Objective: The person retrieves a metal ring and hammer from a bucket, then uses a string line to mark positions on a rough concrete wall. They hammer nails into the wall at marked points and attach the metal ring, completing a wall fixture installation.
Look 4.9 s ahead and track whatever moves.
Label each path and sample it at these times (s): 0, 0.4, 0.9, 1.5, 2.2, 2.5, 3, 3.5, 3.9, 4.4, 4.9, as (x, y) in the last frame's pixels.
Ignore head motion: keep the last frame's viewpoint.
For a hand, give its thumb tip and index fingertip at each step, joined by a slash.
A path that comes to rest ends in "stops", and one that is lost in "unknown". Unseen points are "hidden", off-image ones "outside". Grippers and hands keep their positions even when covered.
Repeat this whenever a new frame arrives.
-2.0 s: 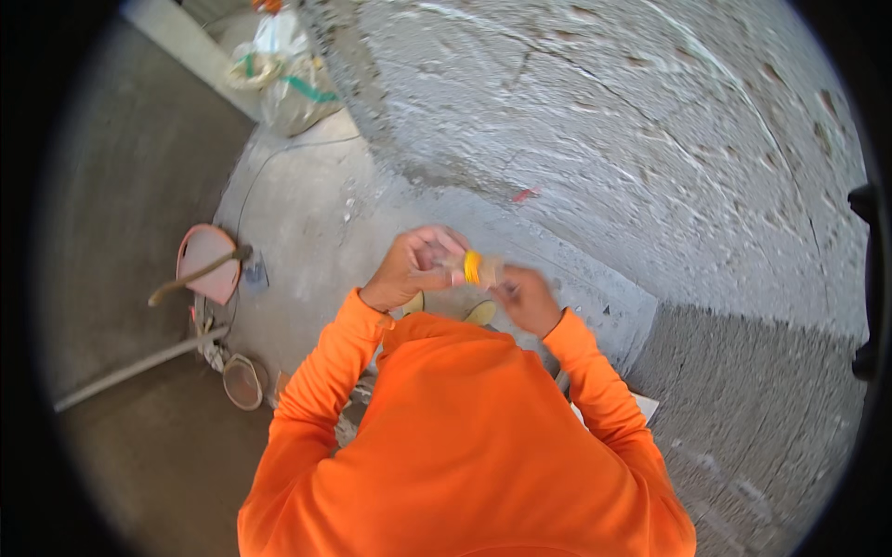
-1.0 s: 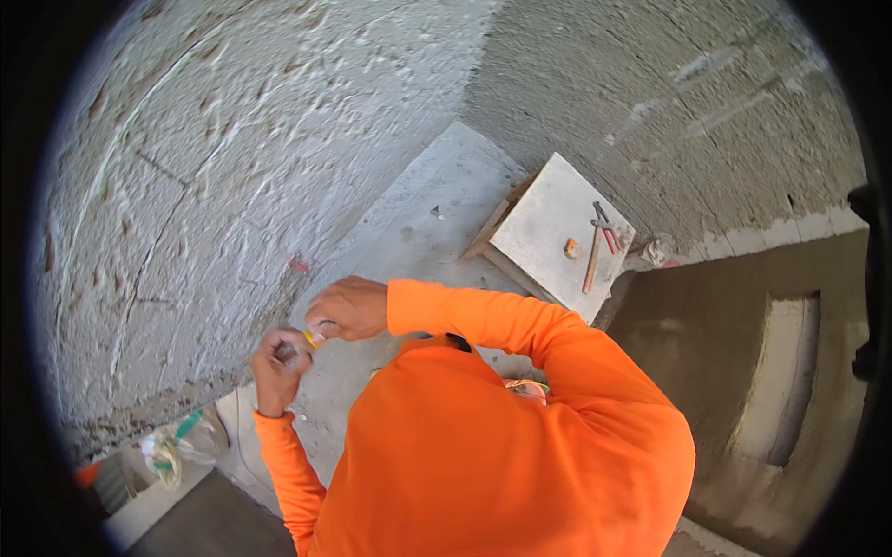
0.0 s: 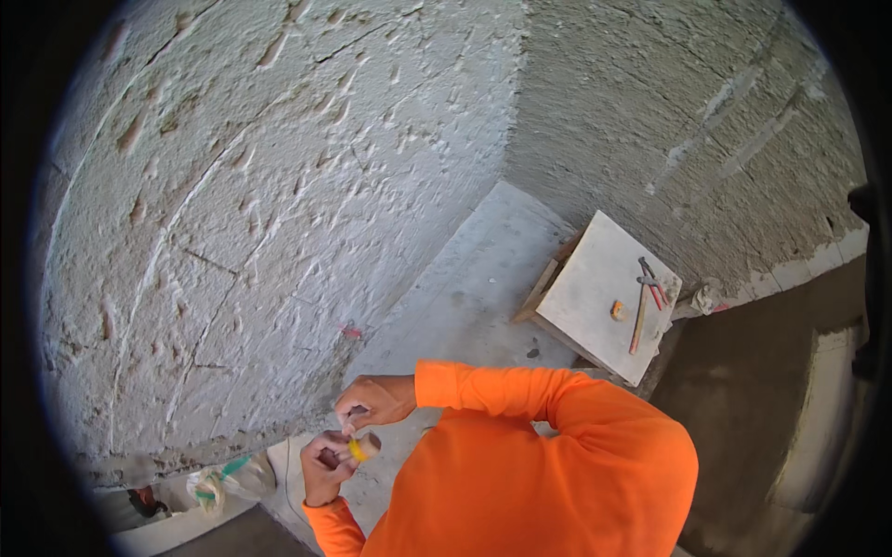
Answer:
wooden stick wound with yellow string: (358, 448) (330, 493) (327, 545) (362, 534) outside outside (430, 555) (427, 545) outside (483, 544) (507, 517)
left hand: (354, 459)/(342, 452) (331, 503)/(316, 494) (323, 549)/(316, 544) (361, 540)/(356, 532) outside outside outside/(421, 554) (418, 548)/(416, 544) outside (470, 551)/(477, 554) (500, 532)/(518, 523)
right hand: (352, 422)/(353, 420) (328, 481)/(330, 479) (322, 526)/(331, 520) (371, 530)/(372, 526) outside outside outside outside/(422, 556) outside (492, 543)/(482, 534) (501, 521)/(509, 515)

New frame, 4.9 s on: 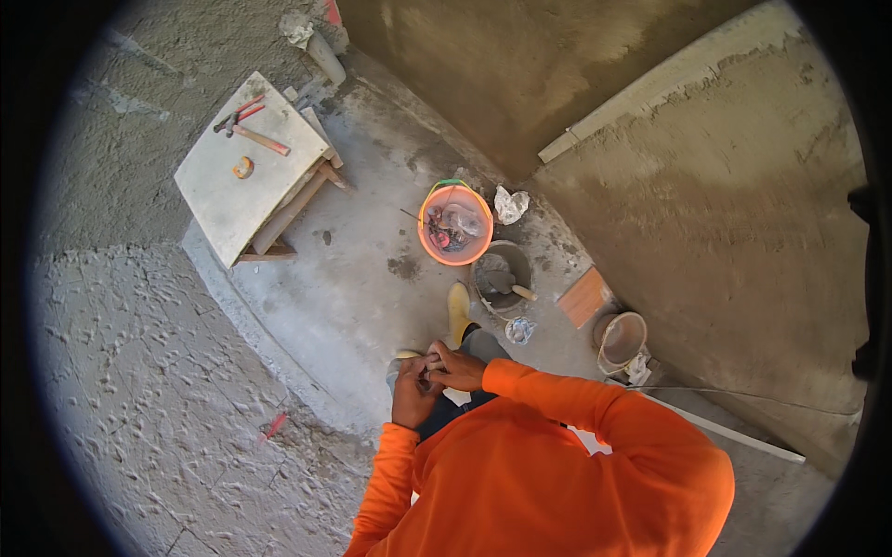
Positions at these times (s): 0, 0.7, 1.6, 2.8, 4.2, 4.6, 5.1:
wooden stick wound with yellow string: (425, 368) (424, 329) (428, 330) (425, 292) (386, 334) (415, 318) (447, 314)
gray ring-shaped spool: hidden hidden (457, 212) (462, 225) (363, 273) (386, 262) (405, 261)
clear plastic bag: (464, 223) (464, 223) (482, 257) (397, 257) stops
left hand: (442, 385)/(435, 358) (428, 342)/(427, 330) (435, 336)/(430, 325) (433, 292)/(425, 286) (360, 320)/(375, 313) (386, 306)/(401, 298) (403, 306)/(414, 296)
right hand: (429, 377)/(437, 355) (437, 332)/(424, 310) (489, 277)/(489, 275) (462, 237)/(470, 230) (384, 336)/(383, 321) (403, 324)/(405, 308) (441, 307)/(434, 309)

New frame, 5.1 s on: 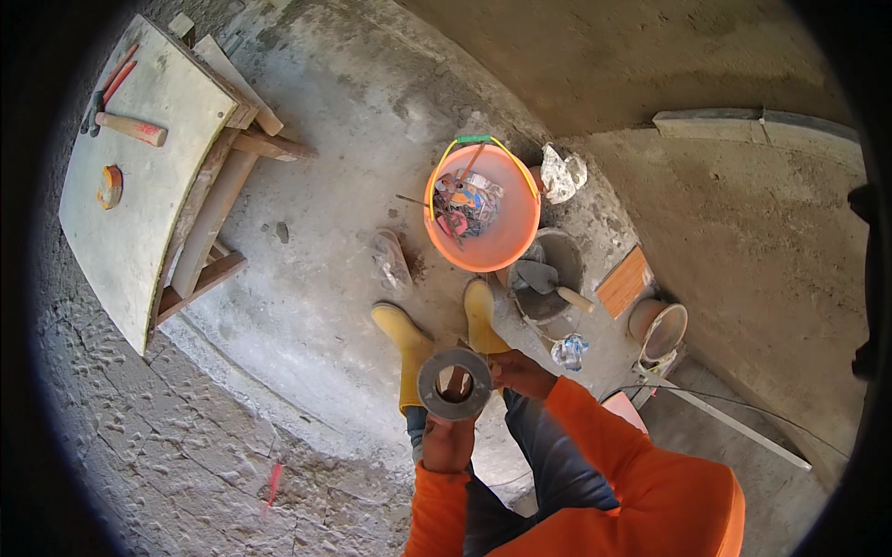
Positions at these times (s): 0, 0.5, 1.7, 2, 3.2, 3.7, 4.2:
wooden stick wound with yellow string: (488, 365) (529, 356) (525, 229) (506, 213) (491, 186) stops
gray ring-shaped spool: (454, 384) outside hidden hidden hidden hidden hidden
left hand: (439, 415)/(446, 371) outside/(238, 523) (414, 462)/(393, 444) (437, 409)/(414, 395) (432, 319)/(410, 312) stops
right hand: (487, 373)/(470, 366) (535, 346)/(519, 354) (525, 215)/(518, 221) (506, 198)/(500, 206) (480, 213)/(485, 216) (494, 212)/(494, 209) (488, 216)/(491, 214)

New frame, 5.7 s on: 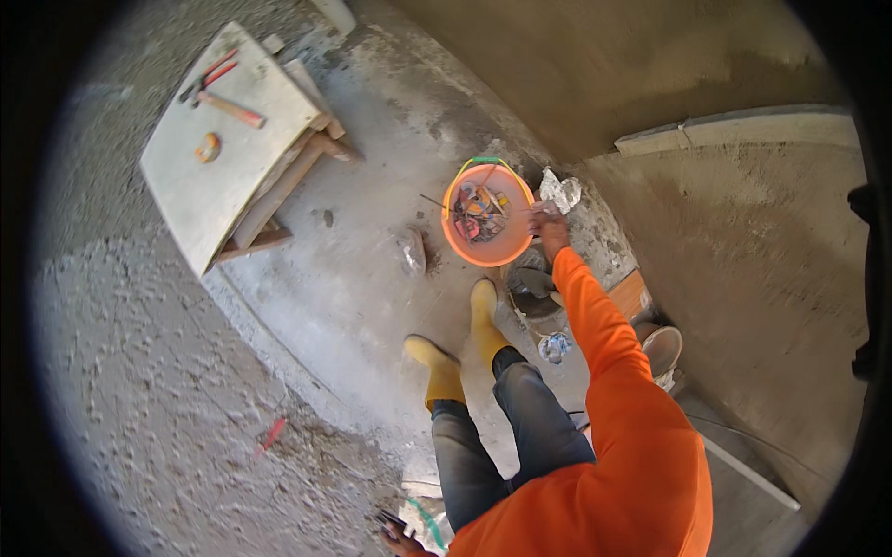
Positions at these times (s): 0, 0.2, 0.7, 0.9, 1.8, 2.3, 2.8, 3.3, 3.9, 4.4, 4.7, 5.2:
gray ring-shaped spool: (392, 522) (371, 525) outside outside hidden hidden (79, 375) (253, 343) (181, 278) (199, 221) (196, 199) (196, 199)
white string line: hidden hidden hidden hidden outside outside outside hidden hidden hidden (246, 376) (202, 503)
left hand: (384, 523)/(380, 527) (363, 534)/(362, 522) outside outside outside outside outside outside outside outside outside outside
right hand: (531, 212)/(530, 210) (552, 206)/(541, 205) outside/(358, 553) outside unknown

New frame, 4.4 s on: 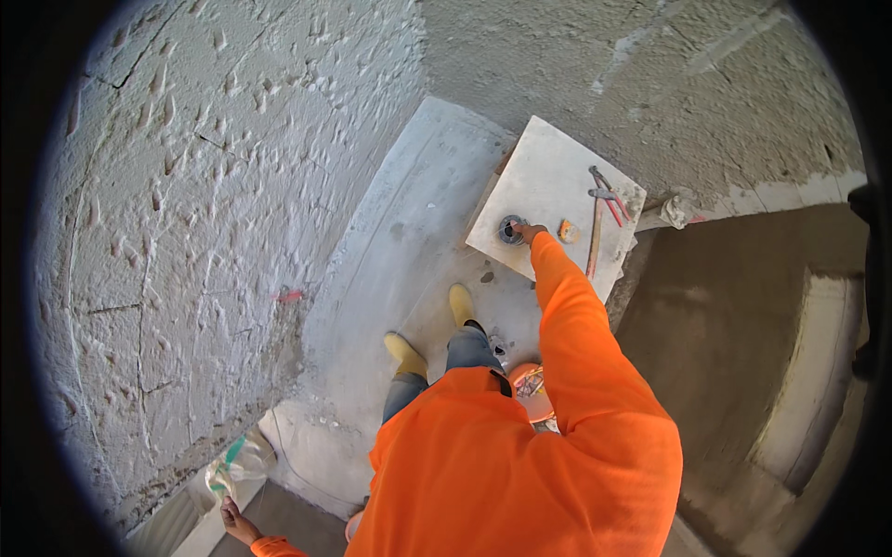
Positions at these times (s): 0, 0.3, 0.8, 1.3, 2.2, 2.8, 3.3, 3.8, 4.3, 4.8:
gray ring-shaped spool: (511, 230) (530, 225) stops
white string line: hidden (409, 318) (353, 386) (322, 380) (366, 342) (414, 327) hidden hidden hidden hidden
left hand: (226, 499)/(232, 498) (236, 508)/(240, 506) (226, 496)/(231, 495) (195, 496)/(199, 494) (193, 491)/(194, 486) (220, 477)/(219, 473) (228, 480)/(231, 480) (235, 481)/(236, 481) (261, 435)/(262, 434) (297, 437)/(289, 442)
right hand: (509, 225)/(530, 235) (552, 210)/(561, 222) (473, 217)/(475, 204) (561, 186)/(551, 176) (585, 161)/(576, 162) (583, 193)/(578, 193) (606, 224)/(608, 226) (542, 253)/(550, 263) (520, 310)/(522, 311) (513, 427)/(513, 431)

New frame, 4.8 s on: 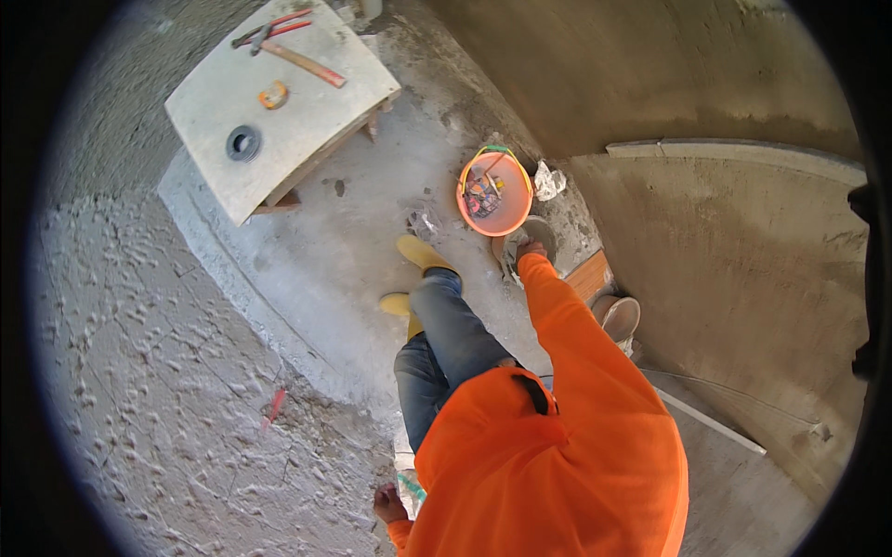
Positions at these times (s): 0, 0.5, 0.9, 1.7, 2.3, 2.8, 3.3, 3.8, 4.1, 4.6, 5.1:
white string line: hidden hidden hidden hidden outside (352, 552) (346, 530) (337, 520) (384, 525) (312, 514) (344, 485)
left hand: (389, 484)/(393, 492) (425, 471)/(429, 482) (434, 450)/(437, 461) (421, 475)/(432, 482) outside outside outside outside (436, 556)/(435, 555) (434, 556)/(434, 555) outside/(413, 554)
right hand: (518, 242)/(524, 244) (506, 217)/(507, 214) (488, 204)/(492, 204) (463, 224)/(462, 228) (424, 528)/(426, 514) (240, 461)/(238, 436) (198, 405)/(204, 379) (162, 410)/(182, 409) (144, 435)/(162, 437) (179, 367)/(192, 365) (182, 294)/(191, 281)

